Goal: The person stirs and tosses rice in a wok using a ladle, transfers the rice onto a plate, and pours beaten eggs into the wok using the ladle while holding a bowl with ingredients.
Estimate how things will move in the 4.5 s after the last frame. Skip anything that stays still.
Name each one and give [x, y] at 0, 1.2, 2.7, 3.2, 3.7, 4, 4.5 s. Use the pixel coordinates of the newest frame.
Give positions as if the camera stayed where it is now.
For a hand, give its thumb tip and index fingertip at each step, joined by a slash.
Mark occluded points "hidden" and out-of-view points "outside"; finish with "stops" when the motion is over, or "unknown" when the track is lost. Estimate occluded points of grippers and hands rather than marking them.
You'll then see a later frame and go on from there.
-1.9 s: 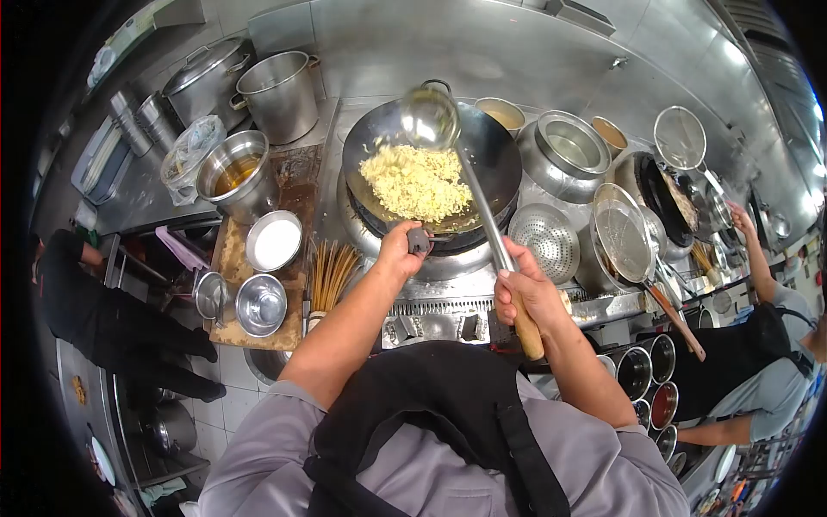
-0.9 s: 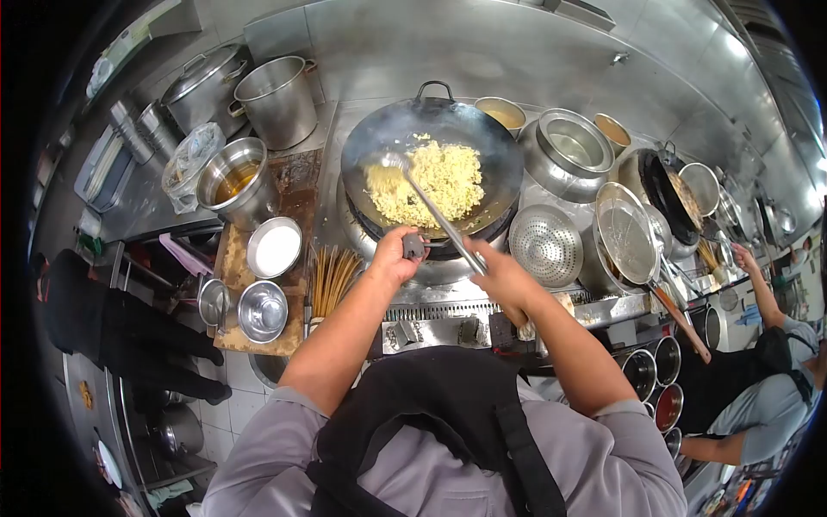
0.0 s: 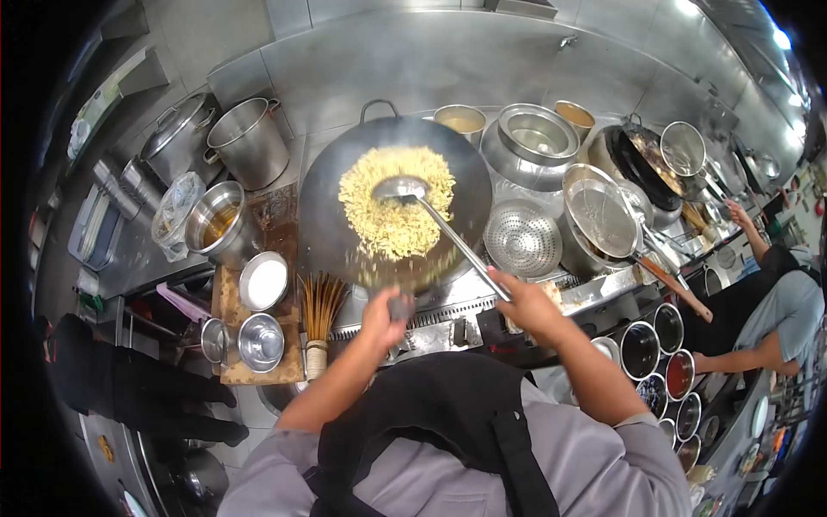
black wok: [395, 202] [391, 208] [381, 218] [386, 227] [400, 227] [404, 230] [402, 260]
steel ladle with wooden handle: [459, 242] [471, 289] [416, 299] [456, 325] [456, 325] [456, 325] [422, 377]
small gray cloth: [401, 306] [377, 296] [357, 321] [373, 338] [383, 341] [375, 343] [342, 356]
left hand: [392, 283]/[393, 283] [378, 278]/[374, 278] [359, 300]/[354, 288] [372, 314]/[372, 317] [385, 317]/[383, 317] [380, 320]/[382, 326] [353, 336]/[353, 337]
right hand: [504, 309]/[497, 276] [536, 350]/[525, 313] [434, 327]/[424, 313] [492, 366]/[493, 349] [495, 373]/[498, 360] [516, 349]/[501, 348] [418, 424]/[420, 409]

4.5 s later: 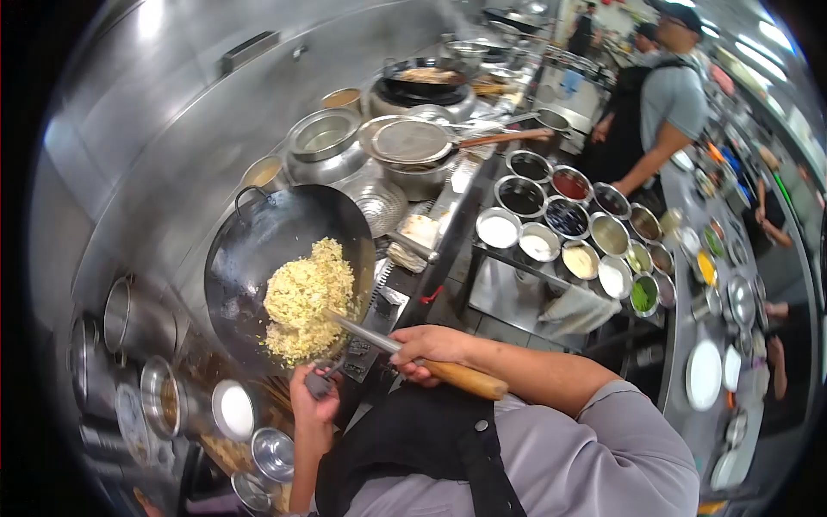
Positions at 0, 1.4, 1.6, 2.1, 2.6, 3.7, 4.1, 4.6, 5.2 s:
black wok: [291, 278] [493, 364] [494, 358] [503, 356] [482, 357] [449, 365] [498, 344] [425, 390] [511, 375]
steel ladle with wooden handle: [375, 337] outside [629, 485] [638, 479] [626, 495] outside outside [349, 463] [649, 515]
small gray cloth: [318, 384] [358, 379] [354, 385] [363, 385] [350, 360] [346, 344] [332, 341] [335, 350] [372, 366]
left hand: [310, 362]/[312, 363] [385, 369]/[382, 373] [382, 374]/[379, 375] [386, 373]/[384, 374] [376, 352]/[377, 356] [366, 345]/[371, 348] [346, 349]/[373, 340] [355, 353]/[354, 354] [400, 362]/[391, 368]
right hand: [396, 359]/[389, 351] outside [578, 512]/[612, 501] [586, 508]/[625, 496] [571, 516]/[613, 508] [306, 513]/outside outside [295, 488]/[314, 486] outside/[644, 513]

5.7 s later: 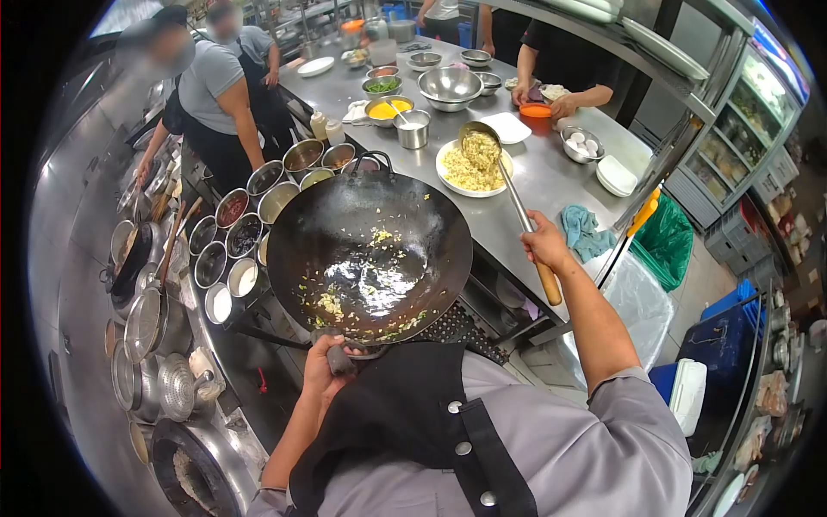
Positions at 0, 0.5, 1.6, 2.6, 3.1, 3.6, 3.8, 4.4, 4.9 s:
black wok: [370, 258] [338, 277] [323, 199] [455, 67] [411, 43] [407, 39] [415, 38] stops
steel ladle with wooden handle: [517, 203] [512, 197] [416, 261] [507, 137] [503, 130] [504, 153] [499, 120] [499, 174] [502, 158]
small gray cloth: [339, 359] [324, 366] [339, 313] [418, 179] [396, 142] [398, 133] [402, 130] [405, 128] [390, 119]
left hand: [339, 334]/[342, 336] [322, 343]/[327, 346] [345, 295]/[353, 289] [426, 165]/[428, 164] [403, 132]/[406, 131] [404, 122]/[405, 122] [408, 119]/[410, 118] [412, 118]/[410, 114] [398, 109]/[399, 107]
right hand: [522, 234]/[524, 210] [520, 234]/[524, 202] [454, 340]/[453, 297] [533, 198]/[531, 161] [528, 188]/[522, 154] [517, 208]/[516, 173] [507, 174]/[509, 144] [519, 221]/[514, 193] [541, 200]/[525, 169]

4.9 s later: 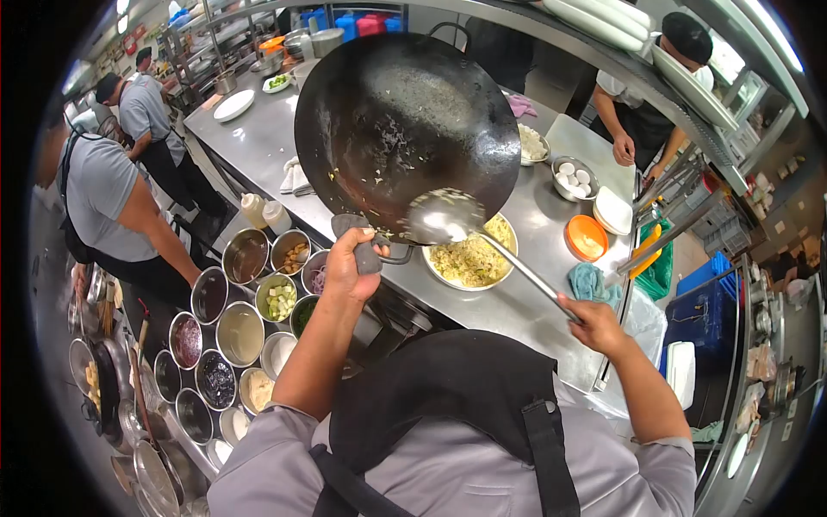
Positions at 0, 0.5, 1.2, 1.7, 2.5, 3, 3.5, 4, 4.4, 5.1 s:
black wok: [407, 140] [386, 136] [358, 171] [303, 365] outside outside stops
steel ladle with wooden handle: [522, 269] [499, 238] [551, 297] [490, 272] [329, 426] outside outside outside outside outside
small gray cloth: [362, 247] [346, 248] [339, 305] [405, 516] outside outside outside outside stops
left hand: [370, 229]/[369, 223] [351, 229]/[348, 223] [346, 286]/[348, 287] outside/[390, 500] outside outside outside outside outside outside
right hand: [574, 322]/[559, 293] [548, 303]/[537, 269] [564, 365]/[570, 334] [552, 356]/[535, 307] [433, 406]/[405, 404] outside outside outside outside outside

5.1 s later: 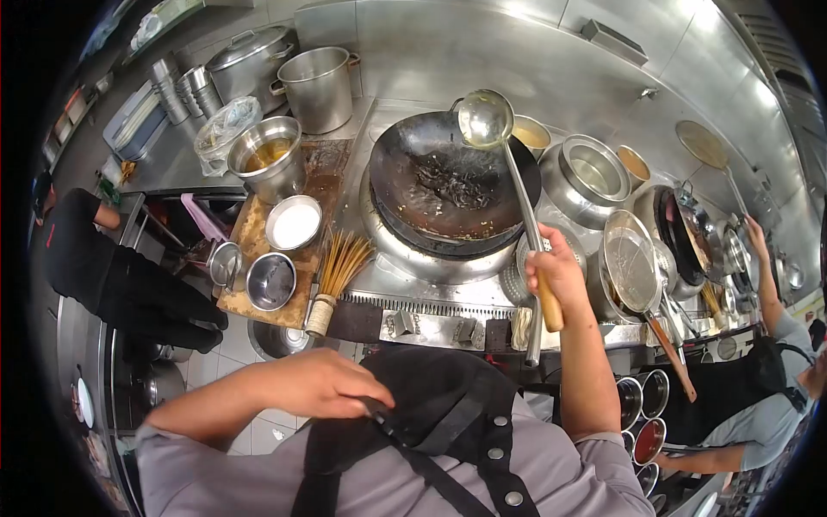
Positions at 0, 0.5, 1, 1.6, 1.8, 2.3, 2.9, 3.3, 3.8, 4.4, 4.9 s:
steel ladle with wooden handle: [521, 198] [479, 218] [278, 166] [397, 142] [476, 173] [522, 262] [484, 238] [468, 231] [493, 286] outside hidden
left hand: [361, 411]/[384, 397] [324, 407]/[321, 402] [308, 390]/[307, 385] [293, 408]/[293, 410] [313, 389]/[312, 391] [411, 347]/[406, 344] [409, 324]/[410, 318] [364, 339]/[366, 335] [390, 365]/[394, 362] [444, 483]/[446, 479] outside
right hand: [533, 251]/[533, 226] [486, 263]/[493, 237] [284, 189]/[291, 167] [418, 183]/[419, 161] [484, 216]/[490, 190] [527, 311]/[531, 277] [493, 255]/[493, 251] [466, 279]/[479, 251] [456, 373]/[481, 344] outside outside

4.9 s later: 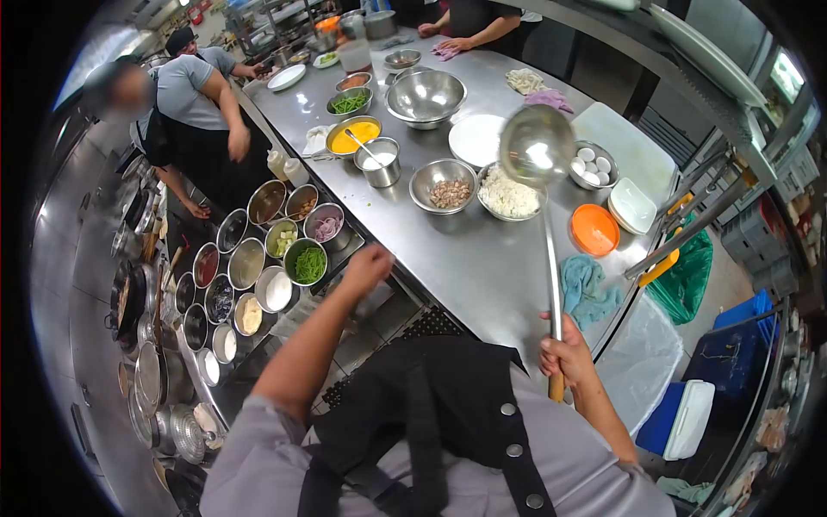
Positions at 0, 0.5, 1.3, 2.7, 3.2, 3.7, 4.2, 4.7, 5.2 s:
steel ladle with wooden handle: [550, 252] [593, 285] [380, 169] [351, 141] [344, 137] [341, 135] [335, 118] [329, 110] [298, 76]
steel bowl of diced meat: [443, 187] [441, 190] [332, 234] [280, 198] [283, 200] [283, 200] [292, 192] [298, 189] [304, 167]
left hand: [391, 254]/[387, 260] [415, 181]/[403, 174] [310, 252]/[305, 250] [267, 220]/[264, 224] [268, 221]/[266, 226] [270, 221]/[267, 226] [277, 212]/[274, 216] [284, 208]/[282, 212] [293, 179]/[290, 184]
right hand: [541, 344]/[538, 316] [565, 370]/[570, 343] [404, 226]/[397, 201] [366, 146]/[364, 148] [355, 148]/[363, 147] [356, 135]/[351, 140] [354, 117]/[343, 123] [343, 104]/[329, 113] [309, 66]/[302, 76]

